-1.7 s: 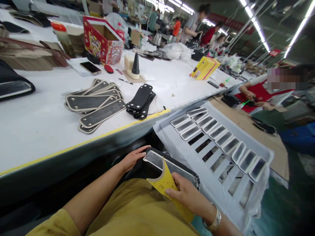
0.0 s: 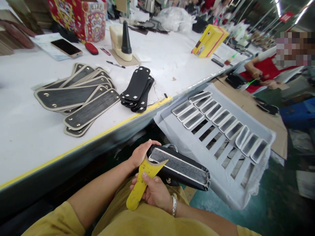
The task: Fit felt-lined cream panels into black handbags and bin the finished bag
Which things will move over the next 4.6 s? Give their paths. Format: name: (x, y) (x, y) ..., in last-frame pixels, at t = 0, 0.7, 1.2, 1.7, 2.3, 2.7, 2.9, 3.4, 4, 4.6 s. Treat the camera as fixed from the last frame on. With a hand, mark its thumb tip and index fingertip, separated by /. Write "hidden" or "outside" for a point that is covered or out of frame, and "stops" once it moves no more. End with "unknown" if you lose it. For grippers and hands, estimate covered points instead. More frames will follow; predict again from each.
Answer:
black handbag with gray base strip: (179, 168) (181, 169) (181, 169) (182, 171) (190, 176) (198, 185) (195, 186) (194, 184) (177, 172) (175, 163)
yellow forked scraper tool: (145, 178) (146, 177) (144, 178) (149, 180) (158, 182) (164, 188) (173, 194) (182, 189) (201, 152) (172, 144)
left hand: (151, 140)/(161, 146) (153, 140)/(161, 146) (156, 141)/(161, 148) (155, 145)/(160, 149) (166, 149)/(161, 151) (166, 147)/(163, 152) (149, 152)/(157, 150) (152, 162)/(153, 149) (155, 168)/(159, 151) (148, 151)/(148, 153)
right hand: (144, 173)/(138, 176) (147, 172)/(139, 175) (148, 171)/(137, 175) (149, 175)/(142, 180) (157, 176)/(150, 179) (164, 183)/(157, 185) (173, 193)/(164, 193) (177, 186)/(169, 182) (191, 154)/(187, 151) (170, 147)/(173, 145)

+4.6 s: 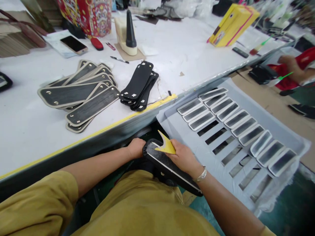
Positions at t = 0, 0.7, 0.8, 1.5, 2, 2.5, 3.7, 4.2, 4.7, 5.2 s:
black handbag with gray base strip: (168, 168) (169, 172) (168, 174) (173, 179) (162, 172) (155, 163) (155, 170) (154, 168) (155, 168) (150, 171)
yellow forked scraper tool: (167, 147) (204, 153) (201, 160) (200, 173) (170, 181) (166, 176) (154, 141) (152, 143) (152, 139) (150, 133)
left hand: (144, 152)/(144, 153) (137, 151)/(137, 152) (134, 146)/(134, 142) (154, 174)/(166, 155) (154, 173)/(168, 155) (140, 164)/(155, 147) (141, 158)/(147, 147) (142, 142)/(147, 149) (147, 139)/(149, 141) (135, 149)/(141, 144)
right hand: (164, 150)/(169, 149) (198, 155)/(193, 159) (197, 163)/(192, 167) (197, 174)/(193, 172) (172, 188)/(176, 163) (168, 183)/(172, 159) (146, 134)/(142, 139) (145, 138)/(141, 142) (147, 133)/(142, 137) (141, 128)/(138, 134)

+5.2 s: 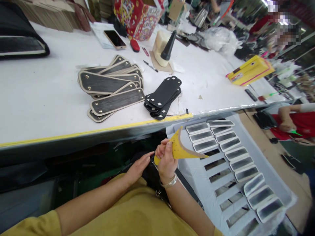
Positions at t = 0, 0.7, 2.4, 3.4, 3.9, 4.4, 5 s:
black handbag with gray base strip: (157, 184) (159, 182) (163, 187) stops
yellow forked scraper tool: (177, 148) (180, 149) (184, 154) (187, 153) (195, 153) (187, 155) (192, 151)
left hand: (149, 156)/(153, 152) (154, 163)/(157, 152) (155, 166)/(156, 153) (157, 164)/(159, 153) (160, 163)/(161, 154) (157, 164)/(160, 155) (154, 169)/(155, 154)
right hand: (170, 141)/(162, 145) (174, 142)/(166, 144) (179, 146)/(169, 146) (184, 146)/(173, 146) (191, 144)/(181, 146) (185, 147)/(173, 148) (188, 143)/(178, 145)

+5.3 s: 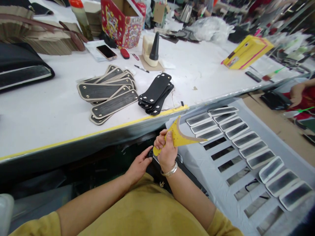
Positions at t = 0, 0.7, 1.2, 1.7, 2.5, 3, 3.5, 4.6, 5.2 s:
black handbag with gray base strip: (161, 176) (166, 177) (158, 174) (155, 176) (159, 176) (160, 176) (160, 174) (165, 176) (175, 175)
yellow forked scraper tool: (175, 136) (155, 139) (170, 137) (156, 136) (159, 131) (161, 132) (175, 135) (161, 137) (252, 161)
right hand: (170, 131)/(163, 135) (145, 136)/(145, 136) (164, 131)/(159, 134) (150, 131)/(148, 135) (154, 126)/(152, 131) (154, 129)/(152, 133) (163, 132)/(161, 136) (157, 133)/(155, 138) (229, 152)/(223, 155)

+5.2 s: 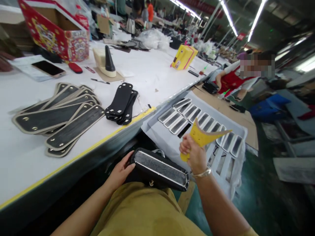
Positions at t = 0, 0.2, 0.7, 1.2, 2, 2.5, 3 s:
black handbag with gray base strip: (159, 171) (161, 170) (171, 177) (172, 175) (169, 174) (166, 178) (168, 179)
yellow forked scraper tool: (199, 138) (224, 166) (205, 188) (201, 188) (198, 187) (208, 190) (206, 199)
left hand: (134, 164)/(134, 151) (139, 163)/(141, 149) (147, 176)/(156, 155) (170, 186)/(176, 166) (171, 187)/(176, 165) (182, 198)/(184, 170) (184, 194)/(186, 171)
right hand: (186, 137)/(184, 141) (212, 162)/(211, 165) (197, 186)/(193, 185) (193, 194)/(190, 178) (190, 194)/(189, 179) (199, 192)/(198, 179) (198, 197)/(195, 196)

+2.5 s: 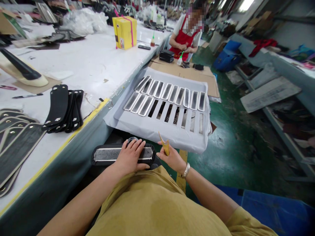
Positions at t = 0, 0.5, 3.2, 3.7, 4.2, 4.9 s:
black handbag with gray base strip: (123, 157) (126, 157) (113, 152) (113, 152) (112, 151) (112, 149)
yellow forked scraper tool: (166, 148) (168, 156) hidden hidden hidden hidden
left hand: (147, 165)/(145, 142) (149, 162)/(146, 142) (124, 177)/(116, 151) unknown
right hand: (158, 153)/(158, 144) (160, 158)/(161, 158) unknown

